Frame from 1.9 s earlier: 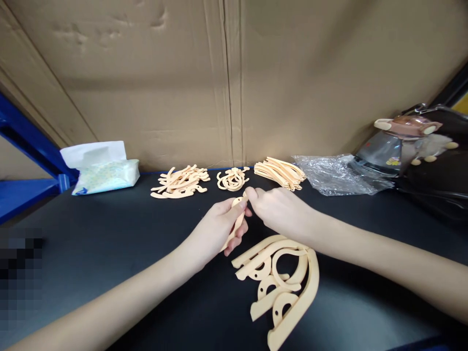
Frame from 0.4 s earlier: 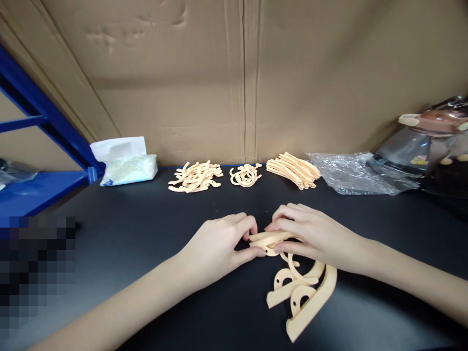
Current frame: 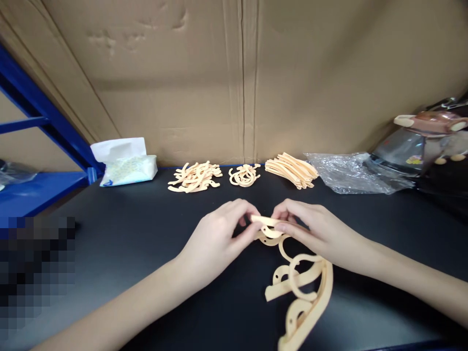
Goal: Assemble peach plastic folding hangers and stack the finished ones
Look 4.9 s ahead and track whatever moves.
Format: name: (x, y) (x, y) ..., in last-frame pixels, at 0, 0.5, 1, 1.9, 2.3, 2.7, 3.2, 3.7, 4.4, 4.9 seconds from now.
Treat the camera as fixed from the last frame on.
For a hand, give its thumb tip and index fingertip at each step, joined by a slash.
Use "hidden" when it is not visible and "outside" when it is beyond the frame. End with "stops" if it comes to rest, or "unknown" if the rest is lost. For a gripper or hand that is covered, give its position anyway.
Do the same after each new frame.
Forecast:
peach plastic folding hanger: (311, 268) (330, 281) (334, 283) (376, 285) (382, 281) (264, 214) (253, 234) (246, 251) (255, 208) (292, 213)
peach notched hanger end piece: (268, 230) (248, 263) (258, 292) (234, 226) (202, 163) hidden hidden hidden hidden hidden
peach plastic hanger hook: (296, 276) (301, 298) hidden hidden hidden (270, 251) (264, 262) (259, 287) (235, 223) (238, 254)
left hand: (261, 223)/(259, 226) (268, 217)/(271, 235) (279, 234)/(267, 262) (246, 193)/(234, 215) (215, 159)/(206, 160) (251, 169)/(269, 204) (281, 225)/(278, 251) (281, 248)/(274, 264) (241, 191)/(258, 189) (266, 212)/(259, 240)
right hand: (274, 225)/(274, 228) (282, 227)/(274, 214) (290, 246)/(272, 224) (305, 213)/(293, 215) (316, 201)/(296, 201) (324, 177)/(334, 175) (289, 218)/(274, 212) (302, 200)/(286, 197) (258, 195)/(262, 225) (291, 206)/(282, 201)

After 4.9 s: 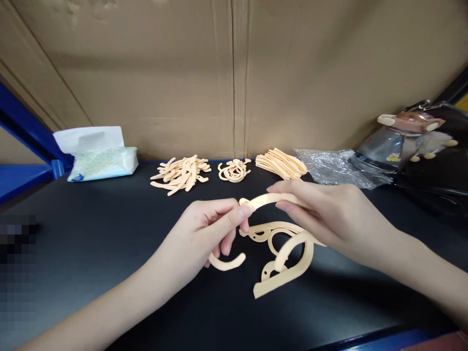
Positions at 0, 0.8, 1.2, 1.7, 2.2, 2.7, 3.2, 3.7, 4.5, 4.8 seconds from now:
peach plastic folding hanger: (282, 210) (322, 250) (274, 182) (264, 210) (254, 221) (255, 213) hidden hidden hidden hidden
peach plastic hanger hook: (223, 255) (234, 158) hidden hidden hidden hidden hidden hidden hidden hidden
peach notched hanger end piece: hidden (330, 245) (281, 225) (230, 249) (245, 238) (245, 221) (255, 222) (184, 157) hidden hidden
long curved peach hanger arm: hidden hidden hidden hidden hidden hidden (273, 187) (278, 149) hidden hidden
left hand: (255, 209)/(247, 239) (241, 154)/(244, 165) (243, 148)/(243, 166) (265, 207)/(262, 224) (255, 217)/(258, 232) (252, 215)/(251, 237) (263, 218)/(260, 236) (200, 155)/(187, 158) (276, 154)/(274, 157) (277, 147)/(280, 153)
right hand: (281, 203)/(272, 198) (284, 190)/(283, 206) (312, 168)/(323, 162) (280, 199)/(270, 194) (279, 225)/(257, 210) (281, 220)/(256, 203) (288, 201)/(268, 189) (276, 146)/(271, 145) (286, 155)/(288, 166) (285, 159)/(286, 169)

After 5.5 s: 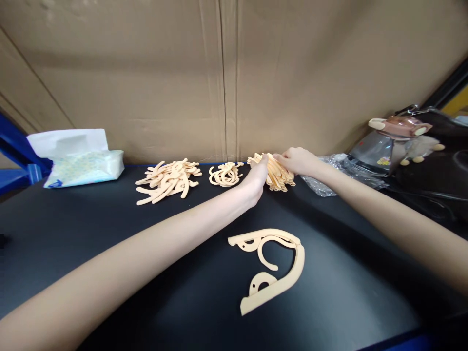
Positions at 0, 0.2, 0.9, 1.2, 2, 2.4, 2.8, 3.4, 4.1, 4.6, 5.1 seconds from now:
peach plastic folding hanger: (276, 263) (276, 263) (276, 263) (276, 263) (276, 263) (276, 263) (276, 263) (276, 262) (297, 275) (304, 286) (343, 304)
peach notched hanger end piece: hidden hidden hidden hidden hidden hidden hidden (248, 246) (223, 276) (219, 296) (182, 166)
left hand: (269, 150)/(271, 155) (260, 159)/(262, 159) (228, 222)/(234, 214) (227, 223)/(233, 216) (228, 227)/(234, 221) (229, 229)/(235, 222) (228, 232)/(236, 226) (242, 249)/(242, 235) (239, 229)/(236, 249) (245, 245)/(236, 279) (197, 160)/(194, 160)
right hand: (271, 155)/(283, 169) (277, 156)/(288, 171) (296, 169)/(286, 167) (298, 182)/(289, 175) (294, 173)/(295, 171) (301, 165)/(295, 164) (304, 169)/(294, 174) (263, 235)/(258, 231) (263, 234)/(251, 220) (268, 246)/(248, 234) (259, 228)/(267, 254)

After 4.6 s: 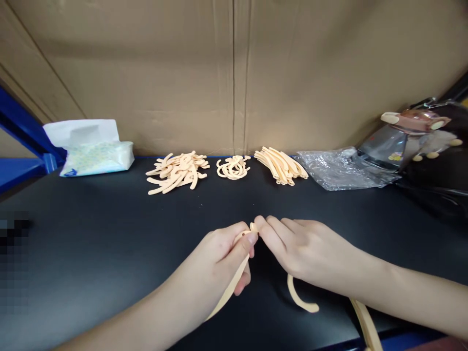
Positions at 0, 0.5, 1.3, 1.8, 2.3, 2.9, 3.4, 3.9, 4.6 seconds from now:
peach plastic folding hanger: (314, 273) (360, 291) (247, 196) (243, 225) (216, 236) (243, 230) (273, 194) (333, 257) (392, 224)
peach notched hanger end piece: (233, 278) (193, 157) hidden hidden hidden hidden hidden hidden hidden
long curved peach hanger arm: hidden (311, 259) (279, 169) (264, 212) (295, 145) hidden hidden hidden hidden
peach plastic hanger hook: hidden hidden (255, 224) (261, 256) (224, 247) (220, 236) (214, 224) (235, 258) (180, 137)
left hand: (257, 232)/(249, 264) (207, 150)/(203, 151) (254, 193)/(259, 209) (279, 226)/(273, 243) (246, 215)/(225, 231) (238, 193)/(252, 211) (238, 190)/(224, 209) (266, 217)/(264, 237) (191, 139)/(194, 145)
right hand: (279, 234)/(259, 223) (271, 215)/(278, 240) (301, 170)/(312, 170) (277, 220)/(262, 208) (283, 145)/(285, 146) (268, 172)/(263, 179) (266, 191)/(272, 198) (276, 214)/(260, 205) (314, 167)/(300, 173)

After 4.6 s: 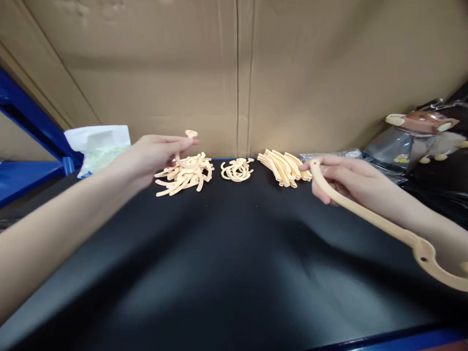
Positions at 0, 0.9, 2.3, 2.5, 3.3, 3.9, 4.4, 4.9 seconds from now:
peach plastic folding hanger: (388, 226) (276, 184) hidden hidden hidden hidden hidden hidden
peach notched hanger end piece: (442, 273) (240, 216) (202, 168) (175, 164) hidden hidden hidden hidden
long curved peach hanger arm: (358, 210) (308, 170) (296, 147) (295, 150) hidden hidden hidden hidden
left hand: (197, 144)/(200, 149) (268, 168)/(271, 193) (215, 168)/(216, 174) (195, 158)/(184, 160) (175, 160)/(174, 158) (167, 154)/(169, 156) (194, 152)/(191, 155) (232, 191)/(225, 173)
right hand: (314, 171)/(301, 176) (331, 170)/(341, 169) (294, 149)/(290, 156) (295, 147)/(287, 149) (289, 157)/(288, 151) (279, 187)/(273, 171) (270, 203)/(261, 193) (266, 205)/(255, 189)

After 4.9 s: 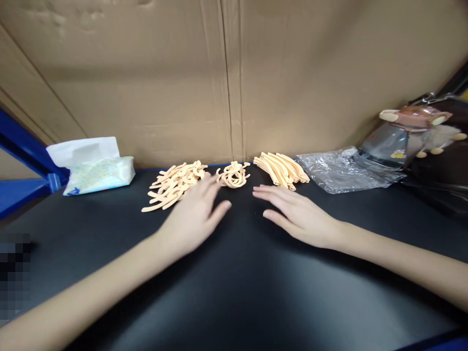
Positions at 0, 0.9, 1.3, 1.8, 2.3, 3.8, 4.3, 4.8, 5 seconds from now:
peach plastic hanger hook: hidden hidden hidden hidden hidden hidden hidden (228, 165) (223, 156)
left hand: (229, 200)/(221, 180) outside (240, 236)/(234, 204) (236, 236)/(234, 208) (236, 237)/(233, 208) (233, 239)/(232, 206) (224, 171)/(225, 172) (232, 169)/(225, 174) (230, 164)/(226, 169)
right hand: (265, 214)/(253, 196) (302, 194)/(290, 199) (254, 228)/(248, 199) (255, 229)/(247, 204) stops

